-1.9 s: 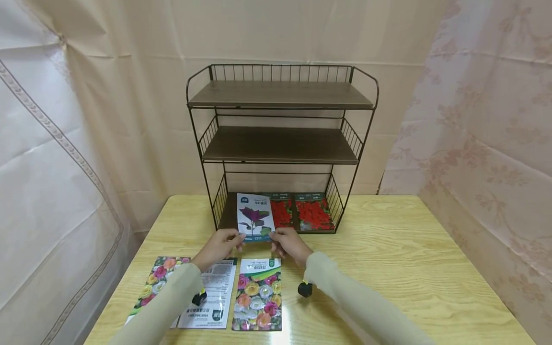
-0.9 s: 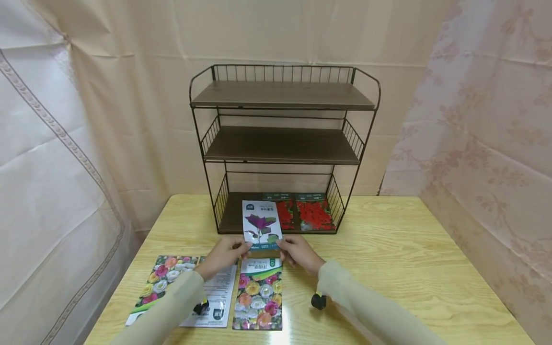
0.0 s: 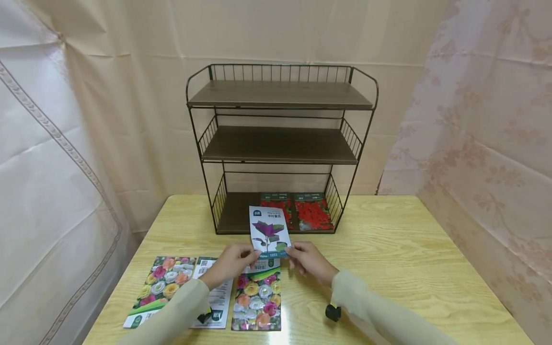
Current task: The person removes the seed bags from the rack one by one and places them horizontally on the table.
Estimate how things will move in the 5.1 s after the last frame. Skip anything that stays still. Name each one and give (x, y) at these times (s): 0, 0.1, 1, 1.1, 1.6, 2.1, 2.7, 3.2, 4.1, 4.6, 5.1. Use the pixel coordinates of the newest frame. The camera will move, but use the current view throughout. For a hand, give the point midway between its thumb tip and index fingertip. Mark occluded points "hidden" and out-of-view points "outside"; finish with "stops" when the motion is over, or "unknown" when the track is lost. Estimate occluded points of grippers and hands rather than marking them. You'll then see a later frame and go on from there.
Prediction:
white seed bag with purple plant: (270, 232) (271, 233) (282, 246) (283, 248) (288, 256) (293, 263) (296, 272) (298, 275) (299, 280) (303, 280) (308, 283)
left hand: (258, 259) (259, 260) (272, 274) (274, 276) (279, 285) (284, 293) (288, 301) (290, 306) (290, 312) stops
right hand: (288, 254) (289, 256) (301, 269) (302, 271) (308, 280) (313, 289) (316, 296) (319, 300) (320, 302) (323, 304) (327, 310)

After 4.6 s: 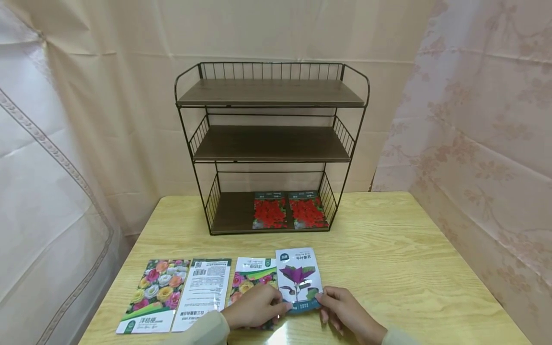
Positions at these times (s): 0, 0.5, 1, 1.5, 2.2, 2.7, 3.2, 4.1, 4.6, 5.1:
left hand: (286, 312) (288, 313) (287, 315) (284, 313) (276, 270) (260, 230) (250, 225) (251, 225) (255, 228) (255, 229)
right hand: (319, 302) (323, 308) (323, 312) (330, 315) (327, 272) (318, 247) (304, 235) (292, 227) (287, 226) (283, 226)

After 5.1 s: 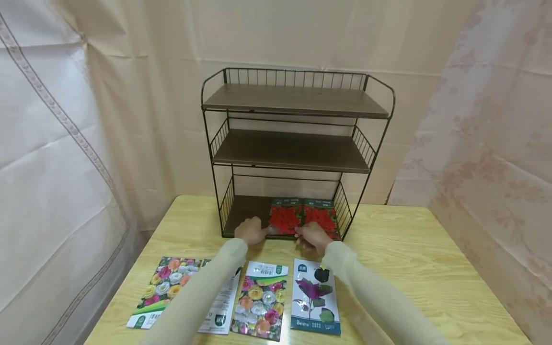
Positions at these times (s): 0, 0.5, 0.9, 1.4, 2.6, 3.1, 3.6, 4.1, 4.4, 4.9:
red flower seed bag: (285, 217) (287, 219) (285, 218) (288, 218) (293, 229) (296, 239) (303, 248) (308, 256) (312, 258) (319, 266)
left hand: (267, 233) (272, 234) (274, 234) (277, 236) (284, 254) (287, 269) (296, 280) (301, 291) (305, 293) (311, 303)
right hand: (296, 233) (298, 235) (300, 234) (304, 235) (314, 249) (319, 261) (327, 272) (334, 280) (337, 283) (345, 290)

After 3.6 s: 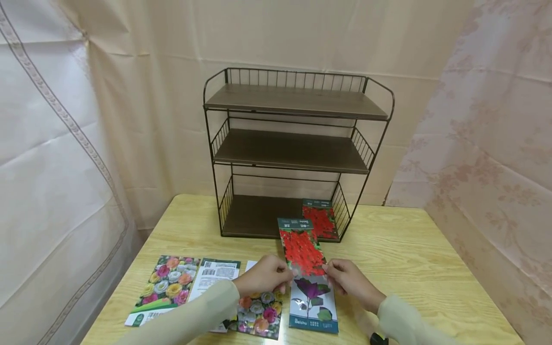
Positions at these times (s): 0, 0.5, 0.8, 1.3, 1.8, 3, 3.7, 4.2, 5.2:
red flower seed bag: (302, 247) (307, 255) (310, 257) (317, 266) (327, 268) (347, 276) (354, 282) (360, 286) (362, 293)
left hand: (295, 279) (300, 290) (303, 292) (309, 302) (320, 305) (338, 311) (344, 317) (349, 320) (352, 323)
right hand: (326, 272) (332, 280) (335, 282) (343, 290) (353, 295) (371, 305) (380, 309) (387, 313) (391, 325)

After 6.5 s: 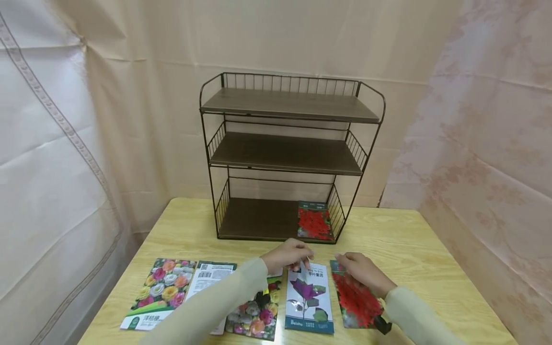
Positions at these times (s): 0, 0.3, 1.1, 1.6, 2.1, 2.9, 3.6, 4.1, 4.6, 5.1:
red flower seed bag: (315, 220) (315, 220) (314, 220) (311, 219) (312, 220) (307, 222) stops
left hand: (314, 256) (305, 243) (291, 233) (290, 234) (289, 241) (290, 244) (294, 245) stops
right hand: (337, 262) (329, 248) (326, 238) (324, 241) (323, 243) (322, 245) (322, 245) (320, 243) (323, 245) (326, 246)

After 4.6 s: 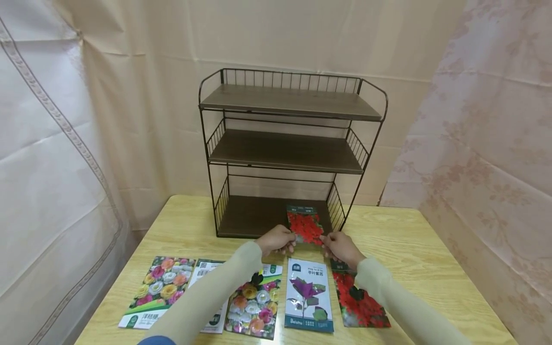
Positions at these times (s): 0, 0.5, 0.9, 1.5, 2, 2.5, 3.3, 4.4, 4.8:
red flower seed bag: (305, 226) (306, 225) (307, 227) (310, 233) (311, 238) (314, 243) (321, 253) (337, 264) (345, 266)
left hand: (296, 242) (297, 245) (298, 248) (302, 255) (303, 261) (306, 268) (313, 283) (330, 295) (337, 297)
right hand: (323, 244) (326, 245) (327, 247) (331, 254) (333, 260) (337, 266) (345, 278) (362, 290) (368, 291)

